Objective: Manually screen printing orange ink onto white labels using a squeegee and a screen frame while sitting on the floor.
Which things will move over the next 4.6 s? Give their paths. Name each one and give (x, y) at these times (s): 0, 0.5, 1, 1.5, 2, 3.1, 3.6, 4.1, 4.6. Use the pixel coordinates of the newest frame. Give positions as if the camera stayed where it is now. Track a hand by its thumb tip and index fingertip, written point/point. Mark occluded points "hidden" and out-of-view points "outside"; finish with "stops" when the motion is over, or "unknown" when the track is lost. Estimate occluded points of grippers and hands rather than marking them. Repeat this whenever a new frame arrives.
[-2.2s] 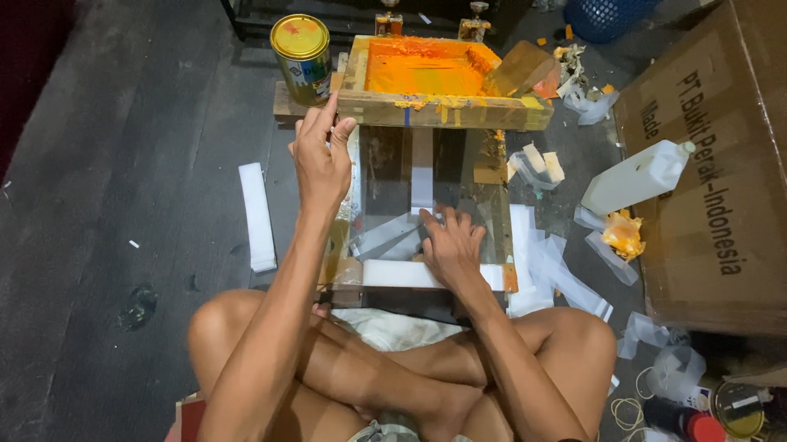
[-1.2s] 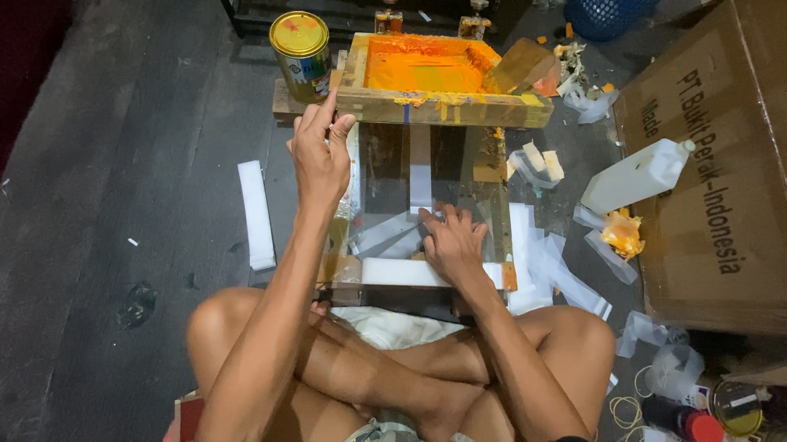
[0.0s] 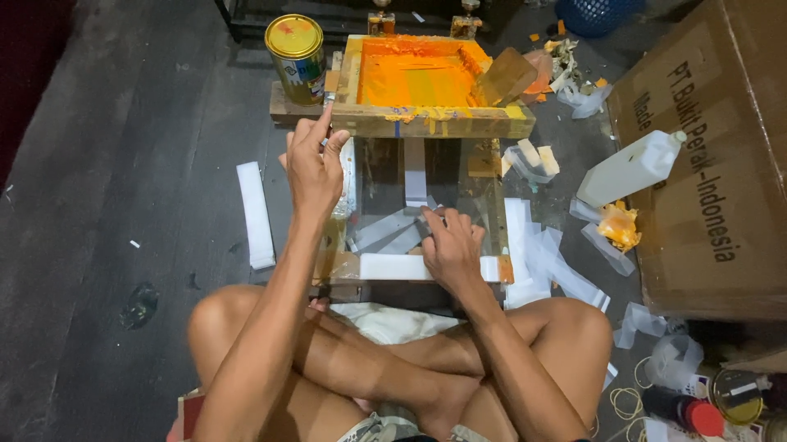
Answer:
wooden screen frame with orange ink: (421, 80) (416, 111) (411, 118) (413, 117) (406, 131) stops
wooden squeegee: (505, 77) (505, 77) (505, 77) (505, 77) (452, 122) (396, 153) (406, 93) (391, 164) (400, 85)
left hand: (343, 128)/(332, 103) (352, 192)/(340, 172) (353, 207)/(344, 191) (343, 168)/(341, 156) (361, 138)/(343, 136) (350, 140)/(337, 135) (355, 136)/(348, 136) (347, 146)/(338, 140) (354, 139)/(342, 134)
right hand: (431, 236)/(422, 210) (447, 245)/(434, 223) (455, 240)/(442, 217) (481, 210)/(484, 229) (455, 148)/(468, 153) (418, 183)/(409, 183) (423, 125)/(409, 116) (418, 193)/(407, 194) (415, 112)/(404, 103)

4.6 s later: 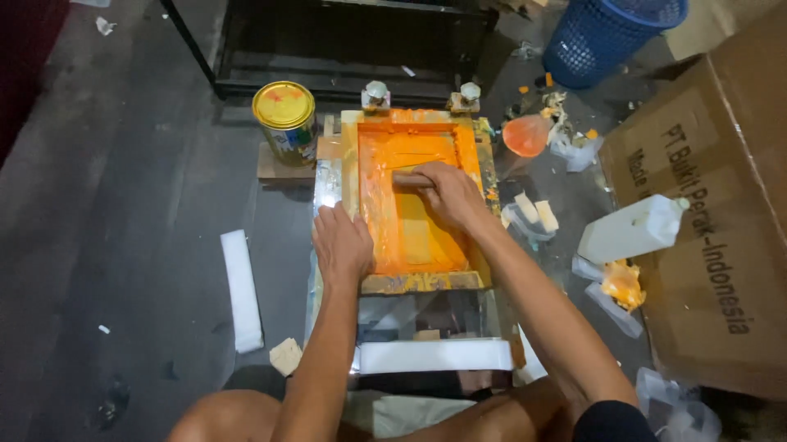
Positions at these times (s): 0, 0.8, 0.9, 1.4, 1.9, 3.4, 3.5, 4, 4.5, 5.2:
wooden squeegee: (416, 182) (419, 287) (419, 283) (409, 191) (417, 291) (419, 267) (416, 228) (407, 223) (414, 289) (406, 193)
right hand: (424, 187)/(412, 178) (434, 286)/(419, 279) (435, 283)/(419, 278) (421, 198)/(404, 185) (436, 292)/(417, 282) (427, 273)/(415, 267) (430, 232)/(417, 224) (419, 228)/(403, 219) (430, 284)/(413, 276) (415, 196)/(404, 192)

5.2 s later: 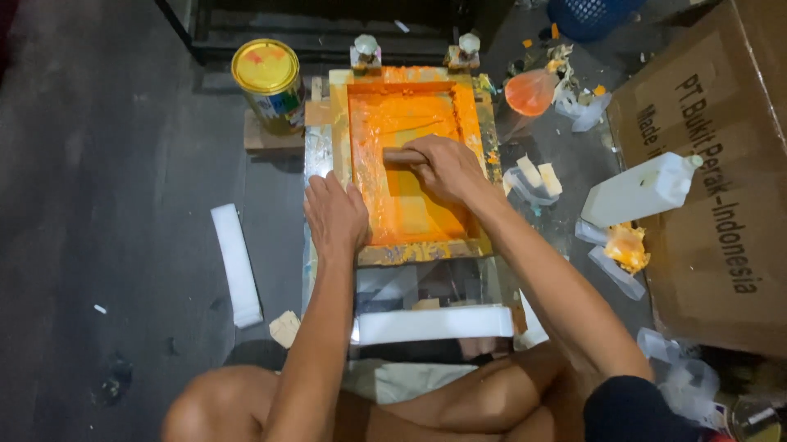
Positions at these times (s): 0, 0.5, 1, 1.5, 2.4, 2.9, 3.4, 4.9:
wooden squeegee: (408, 157) (423, 247) (416, 153) (416, 217) (408, 143) (413, 236) (415, 229) (408, 178)
right hand: (418, 162)/(406, 158) (439, 247)/(418, 240) (429, 157)/(413, 149) (428, 216)/(413, 215) (416, 146)/(403, 139) (429, 235)/(418, 236) (424, 238)/(411, 233) (422, 188)/(405, 179)

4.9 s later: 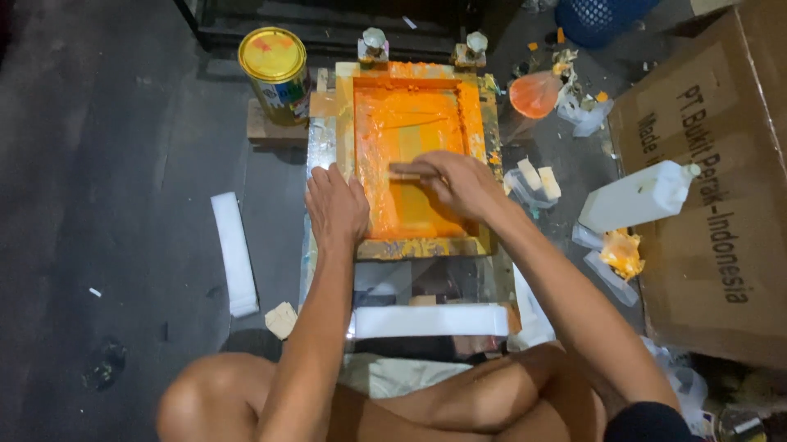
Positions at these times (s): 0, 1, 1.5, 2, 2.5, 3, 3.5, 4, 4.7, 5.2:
wooden squeegee: (416, 171) (419, 225) (407, 133) (408, 209) (411, 218) (403, 128) (412, 235) (412, 188) (409, 222) (413, 219)
right hand: (429, 180)/(413, 172) (436, 234)/(418, 226) (419, 140)/(406, 130) (425, 216)/(407, 206) (427, 226)/(408, 212) (413, 136)/(399, 126) (429, 238)/(411, 227) (429, 194)/(409, 183) (420, 221)/(408, 213) (426, 225)/(414, 225)

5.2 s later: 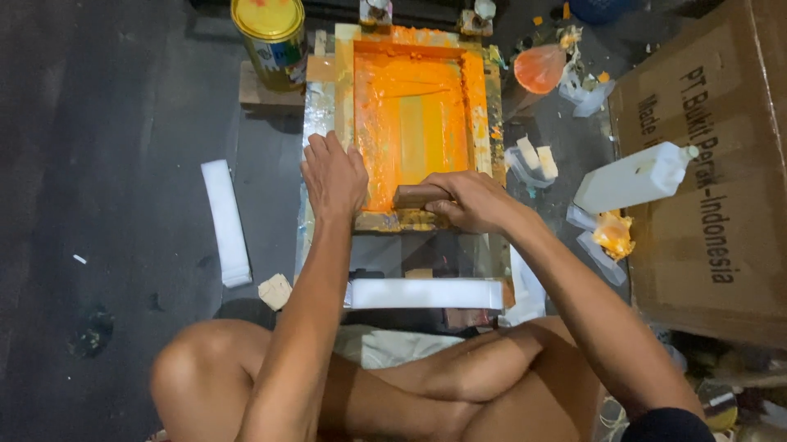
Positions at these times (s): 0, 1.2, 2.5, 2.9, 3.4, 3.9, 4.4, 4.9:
wooden squeegee: (423, 196) (420, 200) (414, 205) (415, 170) (418, 75) (426, 187) (492, 166) (487, 179)
right hand: (436, 202)/(423, 202) (430, 208)/(417, 202) (433, 208)/(415, 199) (432, 179)/(408, 152) (423, 96)/(416, 80) (436, 196)/(419, 184) (485, 177)/(513, 148) (476, 185)/(505, 158)

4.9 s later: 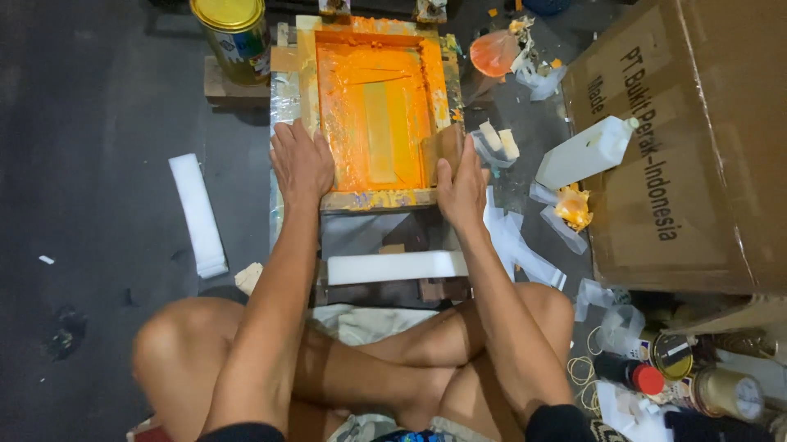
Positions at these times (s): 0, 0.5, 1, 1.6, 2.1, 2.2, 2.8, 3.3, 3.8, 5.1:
wooden screen frame with orange ink: (374, 110) (388, 111) (401, 64) (400, 65) (395, 67) (399, 65) (391, 96) stops
wooden squeegee: (444, 152) (499, 74) stops
white label strip: hidden hidden (394, 161) (395, 167) (392, 176) (394, 181) (450, 239) (418, 240) (376, 275) (208, 187)
left hand: (320, 132)/(302, 124) (341, 211)/(320, 189) (334, 127)/(301, 105) (337, 132)/(302, 110) (334, 136)/(300, 110) (337, 135)/(303, 111) (340, 199)/(317, 172) (330, 209)/(315, 185) (393, 263)/(404, 264) (204, 188)/(203, 182)
right hand: (441, 164)/(466, 137) (473, 222)/(491, 200) (410, 235)/(406, 202) (416, 228)/(412, 200) (406, 238)/(404, 217) (402, 237)/(399, 209) (501, 227)/(508, 242) (485, 224)/(487, 224) (429, 237)/(425, 226) (223, 196)/(228, 195)

